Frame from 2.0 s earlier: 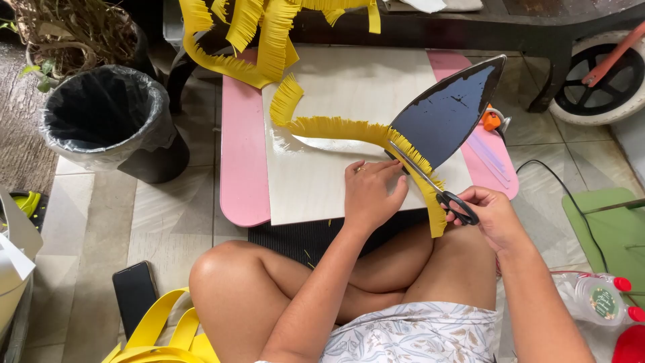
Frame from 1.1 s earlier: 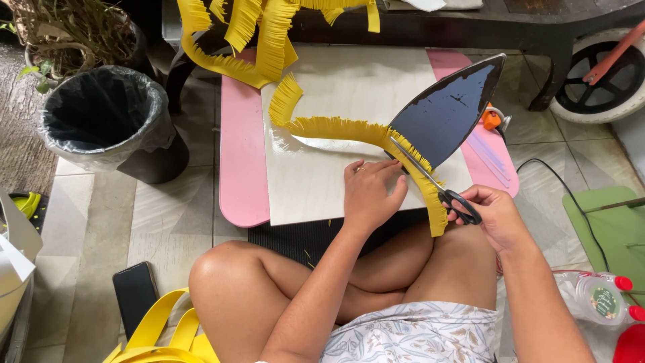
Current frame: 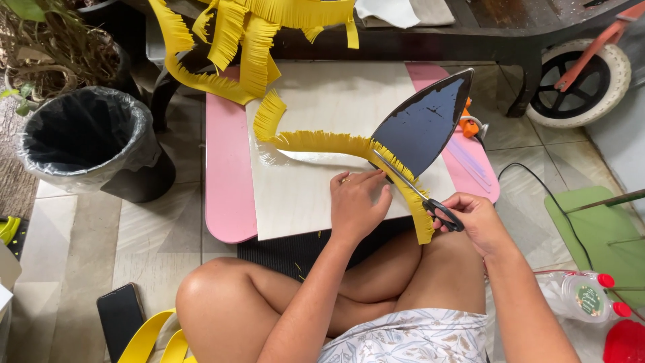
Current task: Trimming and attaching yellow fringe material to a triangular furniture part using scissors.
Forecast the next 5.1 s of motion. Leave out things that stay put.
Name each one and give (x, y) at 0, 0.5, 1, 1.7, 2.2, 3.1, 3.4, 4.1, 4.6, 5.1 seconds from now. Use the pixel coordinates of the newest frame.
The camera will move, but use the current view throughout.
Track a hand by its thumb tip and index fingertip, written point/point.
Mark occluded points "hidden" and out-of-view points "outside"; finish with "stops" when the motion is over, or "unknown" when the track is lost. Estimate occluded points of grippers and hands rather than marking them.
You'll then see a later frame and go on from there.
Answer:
black-handled scissors: (424, 199) (426, 200) (496, 185) (477, 180) (493, 186) stops
yellow fringed foam strip: (331, 143) (333, 142) (348, 155) (352, 156) (351, 157) (353, 202) (350, 212) (348, 212) (351, 223) (356, 220)
left hand: (389, 187)/(387, 176) (390, 187)/(387, 177) (380, 179)/(370, 175) (404, 243)/(408, 242) (378, 228)/(389, 222) (362, 253)/(377, 264) (351, 250)/(372, 266) (351, 257)/(364, 267) (354, 254)/(364, 268) (363, 257)/(383, 273)
right hand: (438, 213)/(440, 211) (439, 214)/(441, 212) (492, 207)/(495, 203) (463, 195)/(471, 194) (399, 234)/(412, 227) (398, 228)/(377, 253) (393, 217)/(395, 262) (384, 223)/(355, 252) (368, 271)/(360, 258) (390, 225)/(370, 252)

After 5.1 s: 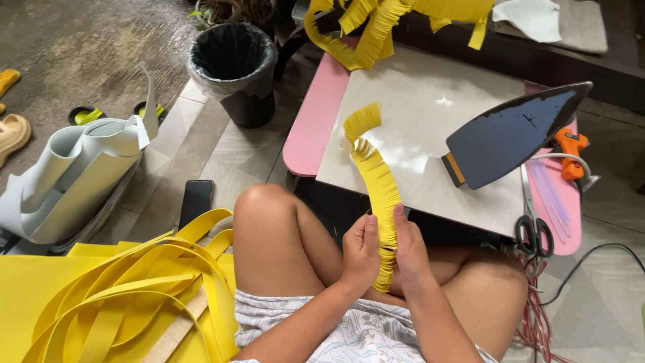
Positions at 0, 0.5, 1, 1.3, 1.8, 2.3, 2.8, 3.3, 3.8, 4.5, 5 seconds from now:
yellow fringed foam strip: (383, 190) (351, 196) (369, 194) (372, 197) (351, 191) (362, 194) (350, 195) (353, 194) (374, 193) (394, 191) (359, 190)
left hand: (372, 216)/(383, 239) (332, 200)/(355, 218) (352, 213)/(379, 227) (350, 207)/(376, 230) (336, 209)/(360, 230) (350, 217)/(369, 218) (341, 204)/(366, 221) (348, 203)/(371, 219) (369, 210)/(374, 213) (392, 221)/(388, 221) (361, 201)/(359, 203)
right hand: (410, 206)/(384, 223) (370, 234)/(365, 249) (399, 220)/(382, 254) (399, 216)/(384, 255) (397, 229)/(386, 240) (376, 255)/(375, 210) (414, 239)/(403, 195) (379, 269)/(367, 216) (375, 253)/(382, 228) (407, 219)/(405, 217) (433, 212)/(400, 209)

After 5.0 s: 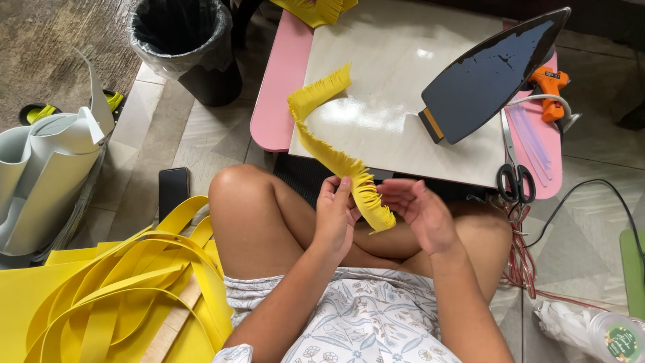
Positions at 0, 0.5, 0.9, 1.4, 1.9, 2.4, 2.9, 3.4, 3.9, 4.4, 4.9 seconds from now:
black-handled scissors: (511, 159) (511, 159) (511, 159) (511, 159) (511, 159) (511, 159) (511, 159) (511, 159) (511, 159) (511, 159) (495, 164)
yellow fringed foam strip: (341, 164) (353, 173) (376, 175) (387, 165) (412, 135) (398, 140) (405, 127) (407, 106) (406, 102) (403, 107) (398, 107)
left hand: (345, 177)/(343, 179) (353, 176)/(352, 174) (390, 194)/(387, 190) (397, 180)/(390, 177) (380, 115)/(371, 103) (367, 149)/(372, 165) (402, 156)/(397, 146) (408, 135)/(400, 126) (407, 131)/(397, 136) (412, 138)/(411, 134) (407, 139)/(407, 134)
right hand: (421, 179)/(387, 180) (405, 251)/(408, 242) (399, 219)/(406, 195) (413, 198)/(422, 198) (448, 186)/(455, 184) (425, 182)/(431, 180) (425, 177)/(428, 175) (433, 163)/(432, 152) (436, 156)/(433, 154) (443, 163)/(446, 158) (491, 185)/(507, 175)

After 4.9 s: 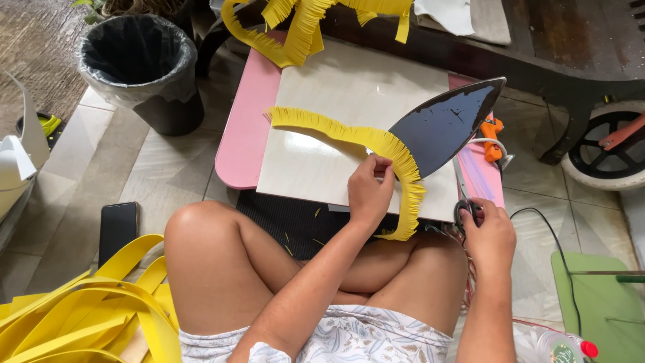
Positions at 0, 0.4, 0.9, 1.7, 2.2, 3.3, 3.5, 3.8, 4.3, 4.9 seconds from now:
black-handled scissors: (464, 195) (478, 211) (491, 213) (421, 197) (420, 189) (412, 182) stops
yellow fringed foam strip: (381, 141) (379, 140) (381, 136) (381, 140) (385, 137) (377, 129) (377, 128) (377, 136) (377, 131) (380, 138)
left hand: (390, 171)/(389, 166) (388, 170)/(387, 165) (383, 170)/(381, 168) (388, 169)/(383, 168) (389, 170)/(387, 168) (359, 138)/(359, 139) (356, 139)/(360, 143) (360, 144)/(365, 137) (363, 145)/(361, 144) (361, 149)/(349, 148)
right hand: (460, 214)/(473, 205) (480, 232)/(484, 215) (489, 233)/(500, 216) (424, 220)/(429, 214) (422, 212)/(426, 206) (418, 208)/(418, 199) (420, 208)/(420, 199) stops

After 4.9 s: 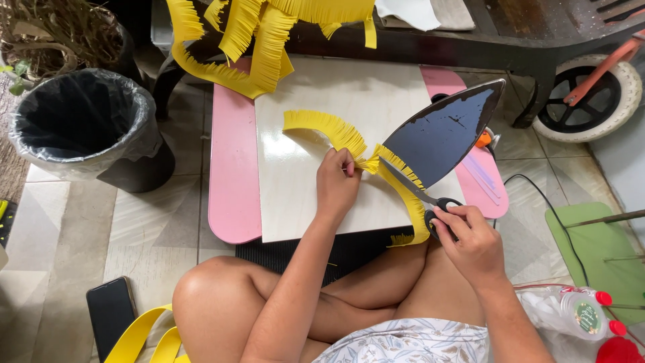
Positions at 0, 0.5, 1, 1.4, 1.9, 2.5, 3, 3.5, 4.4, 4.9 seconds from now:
black-handled scissors: (422, 196) (425, 195) (426, 198) (421, 205) (420, 205) (461, 220) (474, 207) (457, 198) (467, 194) (496, 216)
yellow fringed foam strip: (378, 157) (383, 170) (381, 159) (381, 158) (382, 158) (384, 160) stops
left hand: (359, 172)/(349, 176) (367, 174)/(355, 179) (354, 172)/(353, 175) (367, 165)/(363, 165) (364, 166)/(365, 163) (362, 163)/(360, 165) (364, 162)/(364, 164) (366, 163)/(364, 165) (369, 167)/(370, 168) (368, 167)/(371, 164)
right hand: (438, 218)/(438, 210) (439, 218)/(440, 210) (440, 221)/(441, 214) (436, 226)/(436, 221) (436, 226)/(436, 223) (437, 209)/(465, 208) (442, 210)/(467, 202) (418, 206)/(445, 200) (431, 199)/(457, 195) (457, 215)/(505, 217)

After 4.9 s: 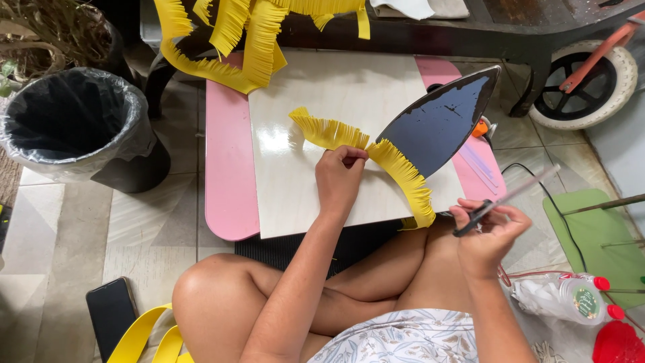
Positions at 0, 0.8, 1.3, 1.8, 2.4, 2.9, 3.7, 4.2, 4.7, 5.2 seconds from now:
black-handled scissors: (491, 206) (430, 220) (464, 234) (464, 246) (447, 241) (448, 247) (426, 208) (427, 201) stops
yellow fringed foam strip: (382, 152) (378, 151) (379, 150) (380, 151) (381, 150) (381, 151) (380, 150) (378, 151) (372, 150) (368, 153)
right hand: (452, 206)/(499, 206) (441, 248)/(451, 236) (472, 262)/(495, 263) (467, 271)/(485, 262) (446, 263)/(464, 258) (449, 271)/(464, 259) (435, 235)/(437, 215) (436, 226)/(442, 211) stops

